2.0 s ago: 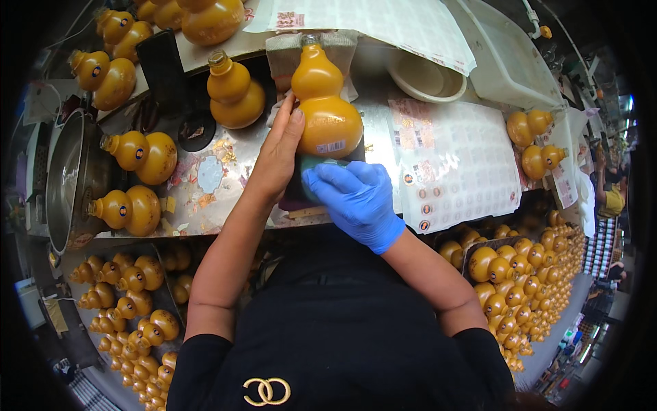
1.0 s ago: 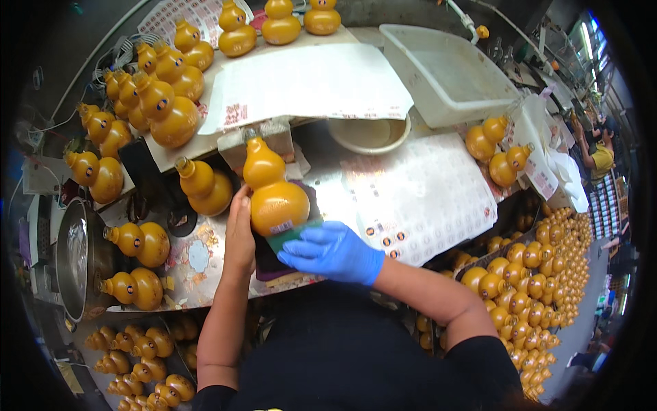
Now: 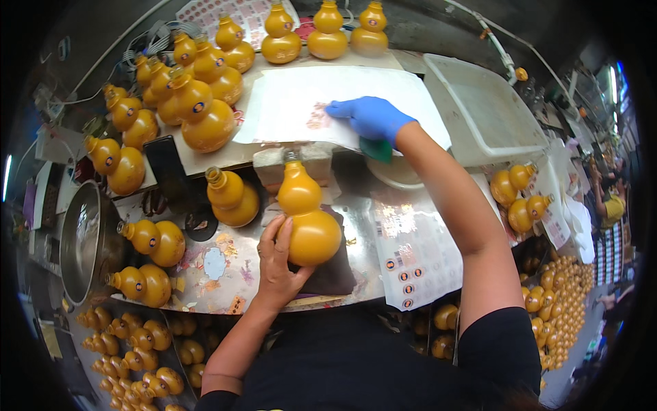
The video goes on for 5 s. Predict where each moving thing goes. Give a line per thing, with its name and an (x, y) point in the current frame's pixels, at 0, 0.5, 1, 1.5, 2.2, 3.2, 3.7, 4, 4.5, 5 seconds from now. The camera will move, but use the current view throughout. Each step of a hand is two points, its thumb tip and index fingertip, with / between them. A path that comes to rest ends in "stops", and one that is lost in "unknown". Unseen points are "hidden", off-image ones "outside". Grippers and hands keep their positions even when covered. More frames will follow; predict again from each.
green squeegee card: (377, 148) (418, 189) (432, 211) (355, 279) (366, 273) (362, 275) (362, 275) (360, 276) (366, 258) (371, 267)
gold calligraphy decal: (319, 116) (391, 142) (410, 178) (302, 235) (306, 231) stops
left hand: (310, 260)/(291, 220) (309, 254)/(288, 217) (310, 258)/(286, 211) (310, 257)/(282, 210) (300, 244)/(288, 206) (298, 245)/(283, 207) (295, 243)/(283, 207) unknown
right hand: (341, 113)/(331, 111) (414, 150)/(403, 161) (420, 176)/(418, 182) (329, 232)/(320, 229) (324, 236)/(322, 214) (325, 238)/(324, 212) (325, 235)/(324, 212) (324, 234)/(324, 214) (375, 213)/(351, 220) (362, 230)/(352, 228)

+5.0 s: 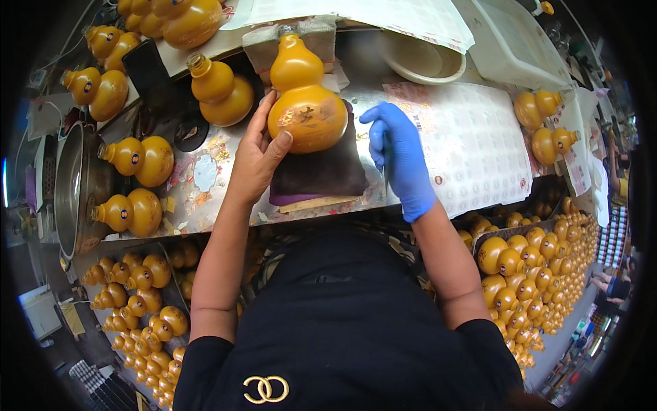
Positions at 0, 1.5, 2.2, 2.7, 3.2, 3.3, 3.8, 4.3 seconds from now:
green squeegee card: (386, 164) (356, 148) (336, 160) (362, 157) (366, 154) (360, 158) (367, 153) (369, 154)
left hand: (293, 130)/(275, 95) (285, 123)/(275, 94) (277, 118)/(273, 90) (300, 121)/(285, 92) (272, 111)/(279, 98) (280, 112)/(279, 94) (278, 109)/(288, 95) (264, 102)/(274, 92)
right hand: (375, 116)/(362, 117) (354, 138)/(360, 128) (338, 165)/(327, 155) (323, 115)/(321, 104) (333, 102)/(323, 108) (325, 108)/(320, 109) (332, 107)/(319, 111) (341, 104)/(325, 115)

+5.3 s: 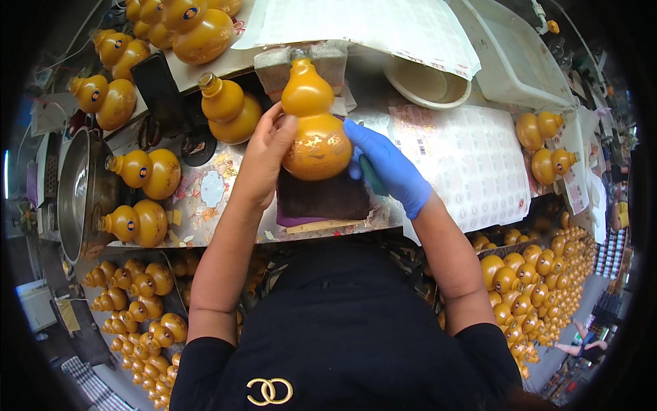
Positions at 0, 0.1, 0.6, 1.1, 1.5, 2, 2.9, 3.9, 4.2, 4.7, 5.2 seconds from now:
green squeegee card: (373, 178) (370, 179) (373, 179) (378, 160) (398, 153) (376, 159) (372, 168) (336, 110) (355, 108) (355, 120) (358, 125)
left hand: (292, 120)/(291, 103) (279, 122)/(289, 109) (287, 134)/(293, 118) (267, 128)/(278, 112) (291, 131)/(278, 103) (285, 124)/(289, 107) (278, 127)/(293, 114) (288, 129)/(294, 112) (281, 128)/(291, 113) (272, 128)/(287, 114) (269, 129)/(284, 115)
right hand: (347, 124)/(332, 144) (341, 127)/(331, 139) (342, 131)/(329, 141) (385, 123)/(359, 125) (379, 110)/(369, 110) (351, 113)/(342, 129) (344, 121)/(328, 130) (334, 107)/(330, 89) (350, 105)/(354, 85) (354, 114)/(364, 96) (358, 119)/(372, 102)

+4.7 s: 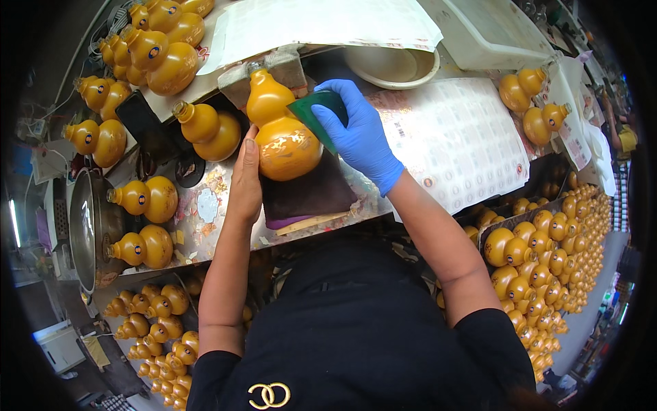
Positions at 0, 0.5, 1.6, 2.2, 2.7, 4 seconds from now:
yellow gourd-shaped bottle: (280, 126) (279, 126) (296, 117) (295, 120) (289, 124) (272, 128)
green squeegee card: (318, 116) (322, 120) (260, 212) (262, 106) (283, 102) (435, 176)
gold calligraphy decal: (287, 144) (286, 143) (304, 134) (303, 137) (296, 141) (275, 144)
left hand: (245, 139)/(261, 124) (243, 140)/(259, 126) (252, 137)/(270, 119) (259, 151)/(270, 125) (253, 150)/(266, 127) (234, 164)/(235, 142)
right hand: (315, 110)/(324, 92) (320, 114)/(332, 95) (277, 211)/(255, 202) (262, 109)/(254, 90) (279, 106)/(277, 84) (448, 150)/(436, 157)

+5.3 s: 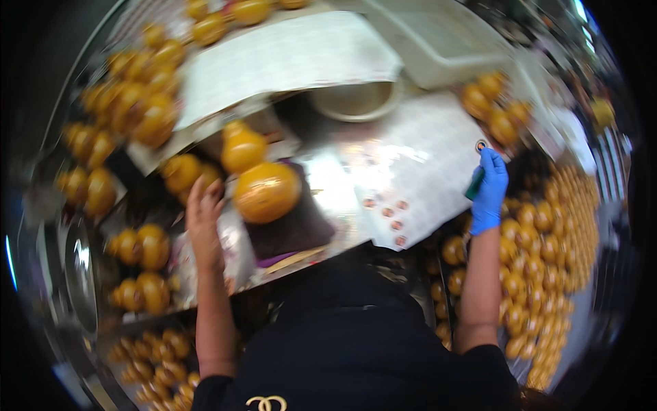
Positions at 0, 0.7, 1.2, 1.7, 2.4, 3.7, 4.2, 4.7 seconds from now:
yellow gourd-shaped bottle: (257, 173) (270, 175) stops
green squeegee card: (475, 184) (301, 150) (315, 171) (310, 180) (309, 177) (309, 184) (308, 180) (307, 165)
gold calligraphy decal: (266, 189) (280, 198) stops
round blue and orange logo decal: (480, 147) (241, 146) (245, 149) stops
left hand: (206, 198)/(203, 178) (236, 156)/(244, 142) (241, 151)/(247, 140) (244, 156)/(249, 141) (240, 150)/(253, 143) (239, 150)/(251, 143) (232, 153)/(249, 142) (252, 155)/(252, 142)
right hand: (484, 152)/(480, 152) (252, 146)/(256, 137) (257, 135)/(271, 144) (252, 149)/(267, 157) (252, 146)/(269, 158) (251, 149)/(275, 156) (255, 140)/(265, 156) (242, 140)/(262, 156)

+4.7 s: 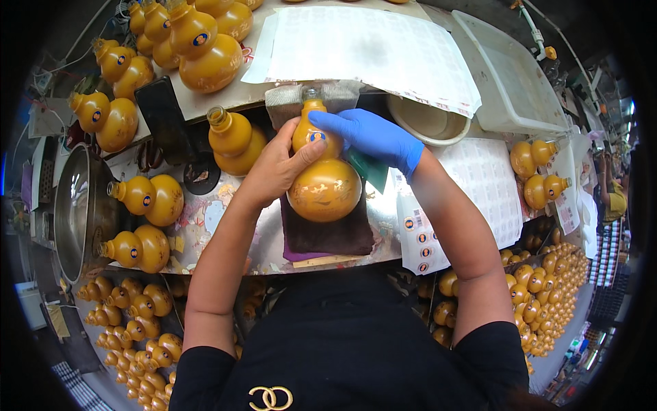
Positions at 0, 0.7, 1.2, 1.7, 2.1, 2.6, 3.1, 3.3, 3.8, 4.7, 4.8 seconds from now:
yellow gourd-shaped bottle: (321, 164) (322, 164) (322, 165) (322, 162) (323, 164) (324, 166) (323, 161) (323, 164) (314, 163) (229, 329) (239, 331)
green squeegee card: (370, 169) (355, 130) (347, 131) (350, 116) (326, 110) (327, 159) (355, 130) (340, 119) (329, 176) (332, 197) (324, 203)
left hand: (322, 141)/(318, 124) (306, 118)/(322, 121) (306, 122)/(322, 122) (318, 136)/(319, 124) (317, 141)/(319, 125) (298, 131)/(318, 121) (307, 118)/(323, 124) (301, 120)/(320, 121) (295, 99)/(321, 115) (219, 327)/(215, 326) (233, 330)/(228, 331)
right hand: (314, 121)/(321, 140) (361, 121)/(360, 109) (343, 131)/(350, 109) (347, 126)/(350, 100) (327, 112)/(318, 94) (345, 170)/(327, 164) (352, 126)/(350, 110) (342, 117)/(340, 102) (349, 179)/(332, 169) (340, 200)/(331, 170) (328, 205)/(320, 175)

